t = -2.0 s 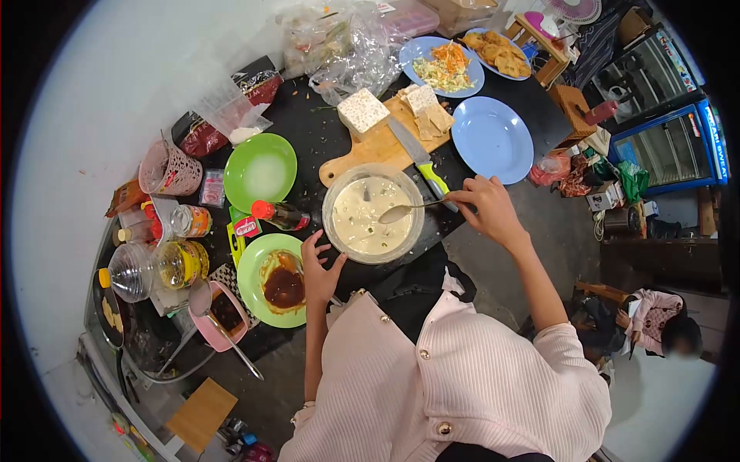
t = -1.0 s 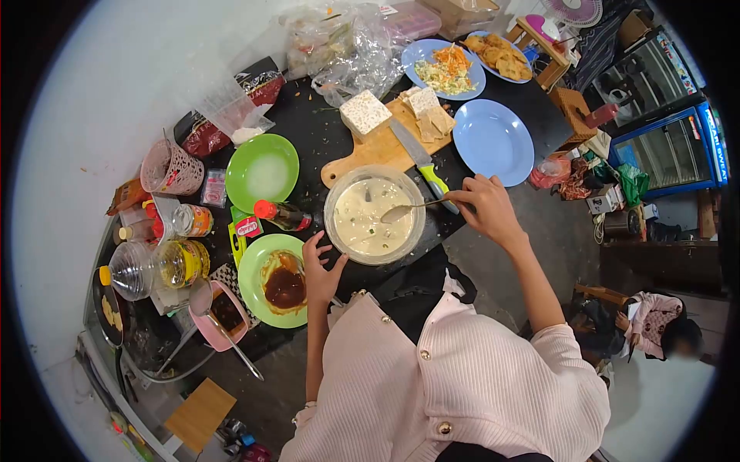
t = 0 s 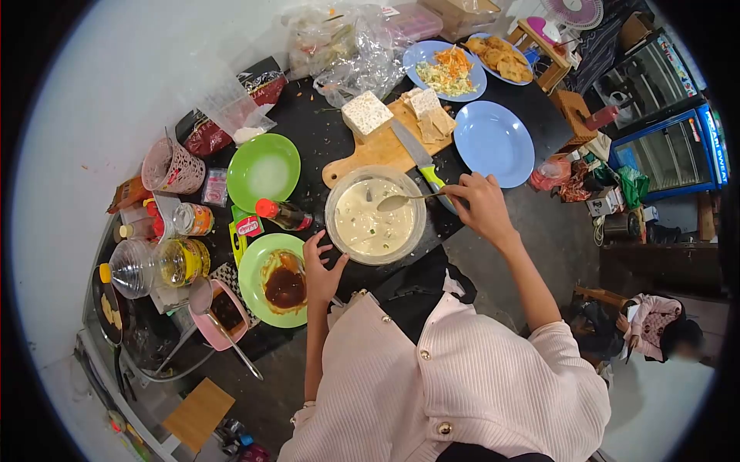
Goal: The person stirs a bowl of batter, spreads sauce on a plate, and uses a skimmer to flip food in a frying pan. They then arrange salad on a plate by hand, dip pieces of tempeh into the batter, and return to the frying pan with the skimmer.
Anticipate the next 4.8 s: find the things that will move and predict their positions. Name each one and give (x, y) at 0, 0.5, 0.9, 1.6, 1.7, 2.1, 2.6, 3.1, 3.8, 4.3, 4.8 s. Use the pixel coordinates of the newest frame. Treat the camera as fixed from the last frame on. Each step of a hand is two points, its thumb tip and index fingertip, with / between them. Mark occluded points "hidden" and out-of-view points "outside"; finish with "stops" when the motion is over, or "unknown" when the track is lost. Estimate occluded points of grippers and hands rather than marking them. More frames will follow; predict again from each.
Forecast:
metal spoon: (413, 198) (397, 208) (396, 226) (401, 217) (402, 217) (402, 226) (413, 225) (398, 226) (384, 213) (414, 187) (410, 198)
right hand: (455, 198)/(448, 193) (439, 207)/(431, 201) (438, 222)/(429, 217) (442, 213)/(435, 208) (444, 212)/(437, 208) (442, 223)/(435, 218) (451, 220)/(445, 215) (441, 216)/(436, 212) (430, 217)/(419, 209) (450, 199)/(448, 193) (445, 208)/(442, 204)

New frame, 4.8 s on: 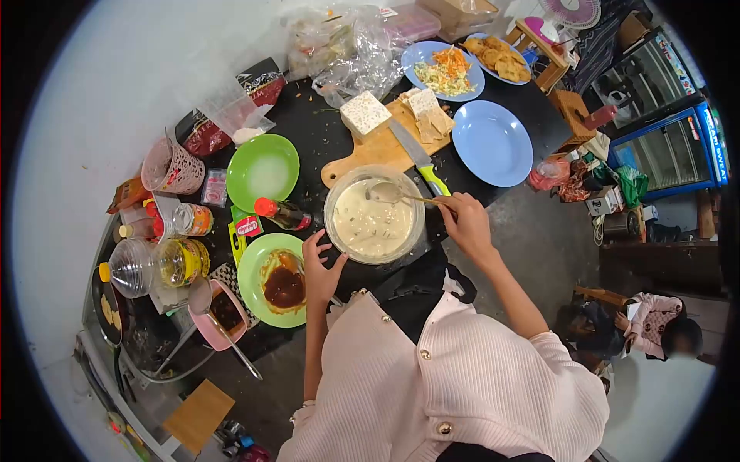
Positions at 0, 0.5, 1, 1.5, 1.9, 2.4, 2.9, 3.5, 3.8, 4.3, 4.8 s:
metal spoon: (408, 196) (378, 215) (373, 219) (377, 193) (378, 197) (376, 200) (368, 198) (371, 198) (377, 197) (399, 181) (406, 191)
right hand: (444, 207)/(441, 203) (419, 220)/(415, 214) (415, 227)/(401, 216) (417, 203)/(411, 196) (419, 204)/(411, 196) (418, 205)/(405, 197) (411, 203)/(395, 197) (418, 203)/(401, 195) (418, 204)/(404, 197) (446, 193)/(440, 183) (448, 193)/(444, 187)

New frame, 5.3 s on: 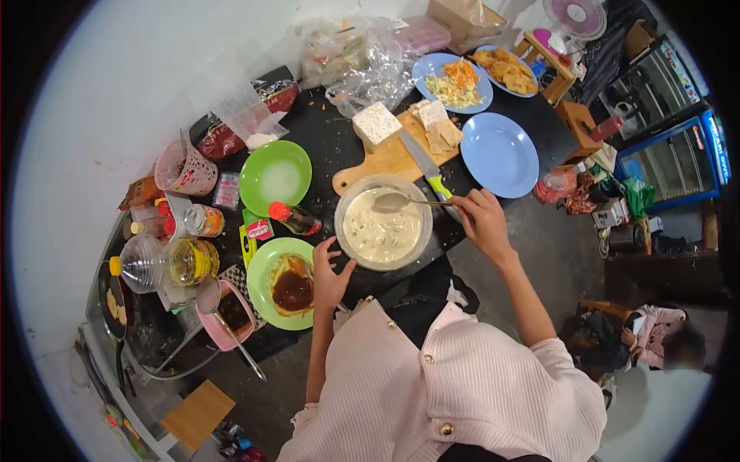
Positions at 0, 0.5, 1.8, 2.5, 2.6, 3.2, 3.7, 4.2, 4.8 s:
metal spoon: (414, 201) (400, 198) (387, 229) stops
long-handled mesh skimmer: (229, 329) (229, 329) (229, 329) (178, 386) (150, 376) (114, 323) (122, 322) (121, 331) (114, 343)
squarish battered fritter: hidden hidden (122, 316) (122, 316) (122, 316) (122, 316) (122, 316) (117, 326) (108, 340)
left hand: (355, 262)/(333, 237) (361, 282)/(345, 264) (371, 442)/(372, 441) (314, 450)/(314, 449) (300, 451)/(301, 451) (200, 411)/(194, 407) (121, 386)/(120, 378) stops
right hand: (459, 209)/(455, 203) (436, 200)/(439, 188) (278, 375)/(275, 359) (213, 429)/(202, 409) (187, 421)/(176, 403) (128, 352)/(130, 343) (124, 341)/(125, 334) (123, 350)/(127, 342) (120, 365)/(122, 357)

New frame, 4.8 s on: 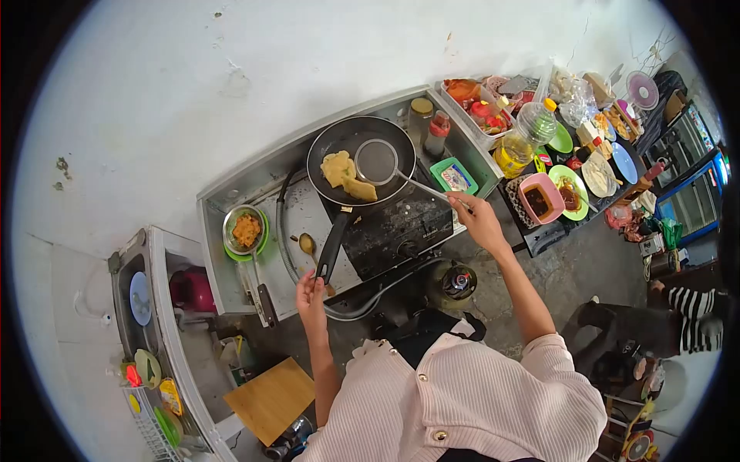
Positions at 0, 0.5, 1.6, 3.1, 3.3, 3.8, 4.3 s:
long-handled mesh skimmer: (415, 182) (399, 188) (408, 151) (394, 156) (392, 158) (401, 158) (406, 165)
squarish battered fritter: (360, 189) (385, 166) stops
right hand: (452, 201)/(449, 197) (437, 205)/(433, 200) (431, 165)/(433, 163) (419, 163)/(418, 162) (416, 162)/(415, 161) (430, 166)/(426, 162) (441, 179)/(440, 175)

